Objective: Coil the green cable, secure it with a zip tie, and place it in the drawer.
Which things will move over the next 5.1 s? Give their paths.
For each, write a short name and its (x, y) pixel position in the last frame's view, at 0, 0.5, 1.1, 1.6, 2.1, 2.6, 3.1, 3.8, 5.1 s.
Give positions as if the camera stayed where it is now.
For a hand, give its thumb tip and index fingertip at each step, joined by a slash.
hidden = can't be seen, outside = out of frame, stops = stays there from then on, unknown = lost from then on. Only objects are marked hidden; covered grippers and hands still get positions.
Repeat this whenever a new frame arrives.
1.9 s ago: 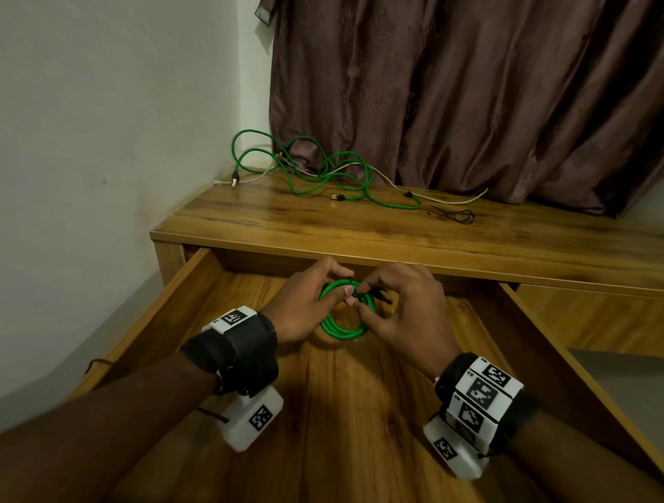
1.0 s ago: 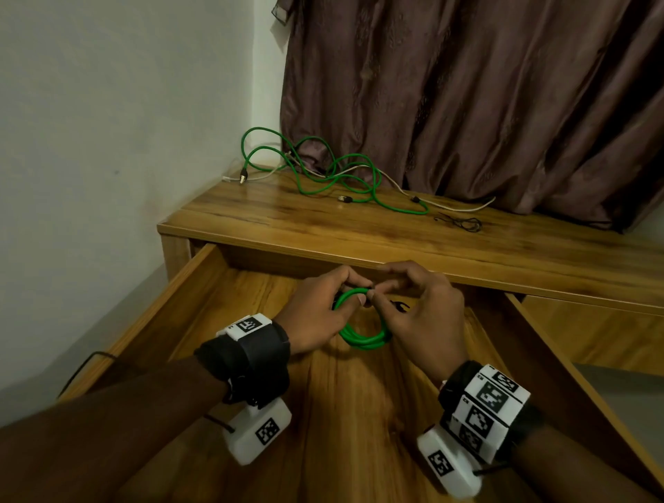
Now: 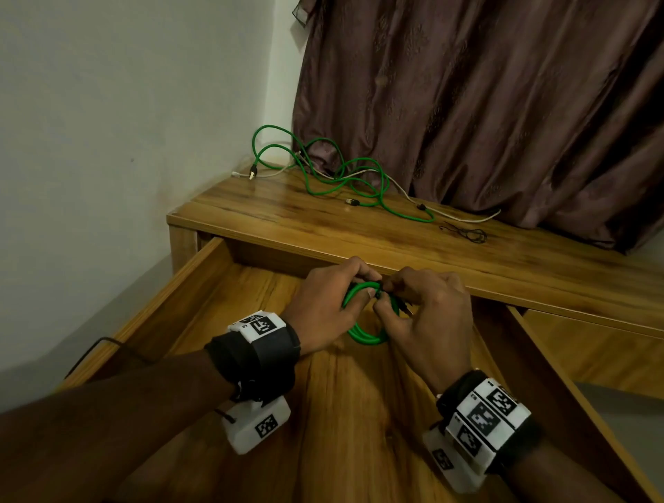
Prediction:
green cable: (369, 314) (368, 312) (366, 311) (369, 312) (368, 312) (369, 319) (367, 319) (364, 328) (366, 311)
black zip tie: (381, 289) (377, 288) (375, 286) (376, 286) (375, 288) (375, 294) (375, 295) (378, 303) (374, 283)
left hand: (372, 291)/(377, 276) (368, 291)/(374, 277) (367, 283)/(374, 275) (368, 281)/(373, 278) (367, 279)/(373, 276) (368, 286)/(374, 283) (367, 286)/(375, 283) (372, 292)/(378, 295) (365, 277)/(370, 283)
right hand: (381, 297)/(388, 295) (381, 297)/(384, 285) (384, 295)/(381, 286) (383, 292)/(380, 285) (381, 296)/(382, 291) (381, 300)/(381, 293) (376, 302)/(378, 297) (378, 310)/(371, 300) (383, 289)/(378, 287)

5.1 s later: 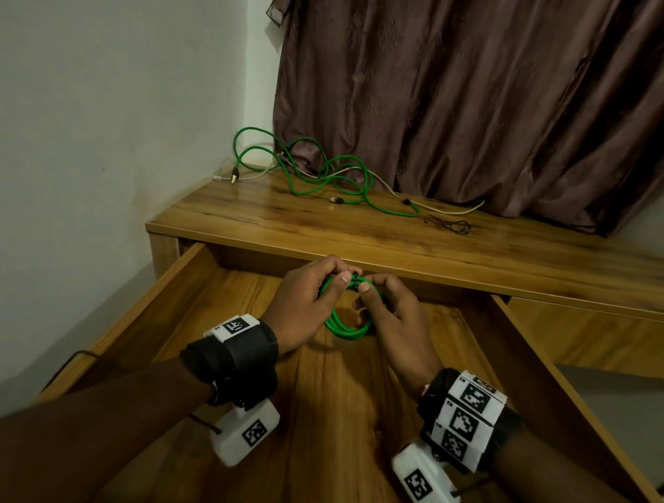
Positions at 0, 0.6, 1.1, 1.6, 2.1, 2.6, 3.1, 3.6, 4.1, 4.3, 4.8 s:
green cable: (349, 308) (349, 313) (342, 308) (355, 313) (357, 305) (360, 305) (358, 304) (362, 305) (362, 304) (366, 301) (359, 305)
black zip tie: (355, 280) (356, 286) (354, 282) (359, 279) (367, 279) (368, 278) (365, 278) (370, 278) (372, 277) (370, 275) (367, 278)
left hand: (346, 274)/(351, 280) (350, 279)/(358, 284) (346, 274)/(352, 279) (350, 270)/(361, 279) (345, 285)/(351, 276) (350, 286)/(356, 276) (361, 281)/(357, 277) (363, 291)/(363, 278) (357, 287)/(357, 276) (367, 294)/(369, 291) (367, 283)/(358, 280)

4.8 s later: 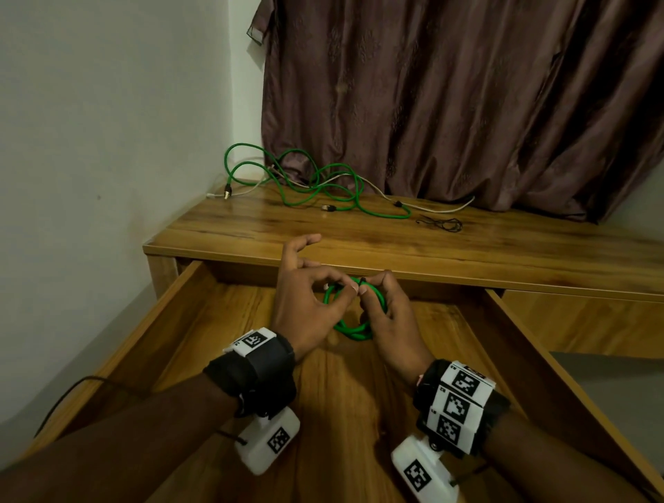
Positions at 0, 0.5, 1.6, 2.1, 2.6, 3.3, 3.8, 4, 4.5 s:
green cable: (355, 309) (358, 318) (364, 304) (356, 306) (363, 316) (361, 303) (370, 304) (365, 305) (358, 309)
left hand: (361, 287)/(351, 285) (351, 298)/(353, 293) (351, 283)/(355, 281) (357, 284)/(355, 284) (347, 291)/(347, 294) (353, 281)/(352, 281) (352, 281)/(360, 281) (351, 282)/(353, 282) (345, 283)/(348, 291)
right hand: (362, 287)/(362, 292) (363, 293)/(361, 301) (369, 285)/(366, 290) (364, 285)/(365, 293) (360, 294)/(360, 297) (364, 283)/(365, 288) (371, 276)/(371, 285) (366, 282)/(364, 290) (357, 291)/(357, 293)

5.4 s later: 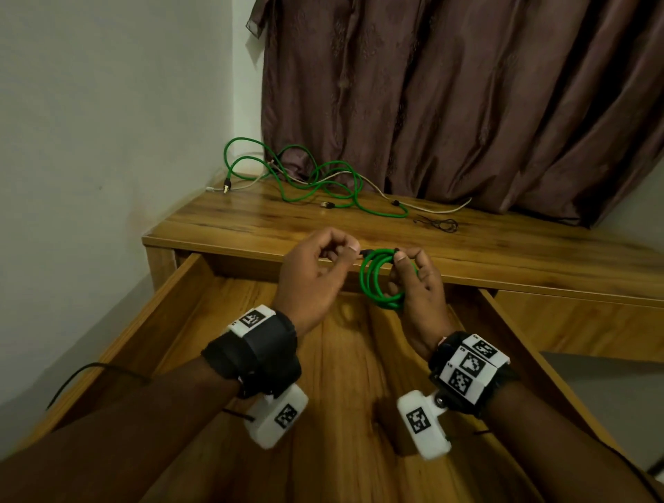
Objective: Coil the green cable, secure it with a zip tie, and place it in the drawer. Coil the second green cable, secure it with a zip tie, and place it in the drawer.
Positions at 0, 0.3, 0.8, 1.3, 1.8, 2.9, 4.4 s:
green cable: (386, 278) (367, 294) (342, 304) (331, 322) (275, 295) (246, 293) (246, 293)
black zip tie: (395, 252) (365, 266) (341, 283) (339, 302) (280, 278) (251, 283) (251, 283)
left hand: (355, 248)/(357, 247) (366, 287)/(361, 273) (332, 287)/(331, 276) (330, 292)/(314, 305) (207, 256)/(196, 249) (217, 256)/(209, 256) (329, 216)/(325, 212)
right hand: (396, 254)/(393, 262) (367, 269)/(368, 278) (349, 297)/(348, 289) (347, 308)/(343, 307) (294, 285)/(294, 290) (298, 289)/(304, 293) (382, 322)/(383, 282)

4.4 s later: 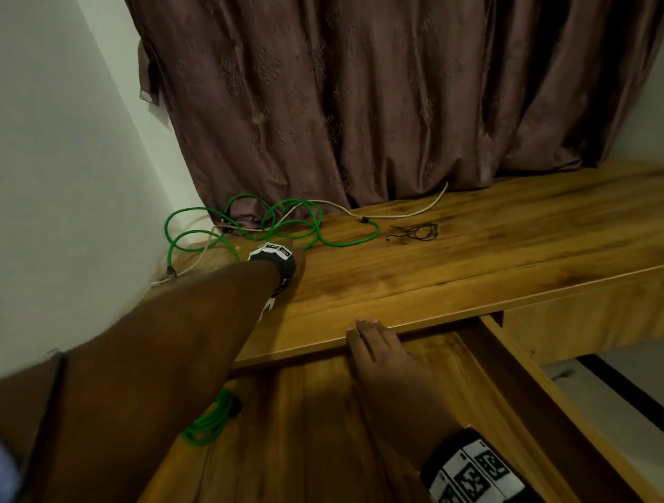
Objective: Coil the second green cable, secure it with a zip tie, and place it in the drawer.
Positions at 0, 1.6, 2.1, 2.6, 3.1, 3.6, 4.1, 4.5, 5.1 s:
green cable: (244, 226) (224, 166) (210, 164) (229, 169) (346, 234) (373, 335) (420, 380) (451, 387) (452, 401)
left hand: (293, 264)/(290, 259) (152, 104)/(152, 105) (147, 107)/(142, 106) (132, 84)/(151, 91) (291, 204)/(299, 208) (326, 446)/(313, 355) (231, 407)/(234, 357) (284, 421)/(275, 398) (253, 435)/(259, 425)
right hand: (369, 406)/(358, 349) (342, 375)/(343, 313) (339, 377)/(342, 318) (338, 377)/(345, 314) (341, 350)/(361, 292) (369, 316)/(376, 304) (407, 327)/(396, 327) (441, 284)/(400, 306) (412, 305)/(417, 321)

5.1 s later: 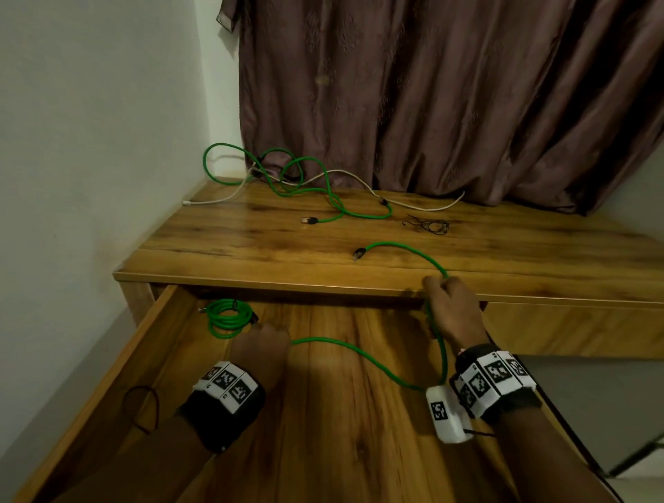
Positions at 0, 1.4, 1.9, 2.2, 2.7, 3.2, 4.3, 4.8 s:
green cable: (431, 358) (443, 329) (418, 319) (418, 315) (425, 325) (408, 323) (396, 306) (358, 330)
left hand: (271, 344)/(274, 339) (376, 379)/(399, 440) (298, 280)/(283, 236) (326, 286)/(311, 233) (309, 293)/(303, 252) (285, 274)/(299, 253) (356, 361)/(353, 406) (354, 434)/(334, 419)
right hand: (429, 275)/(427, 290) (316, 335)/(310, 318) (310, 340)/(305, 356) (300, 343)/(298, 353) (286, 372)/(306, 382) (283, 367)/(305, 396) (341, 361)/(352, 356) (344, 354)/(345, 354)

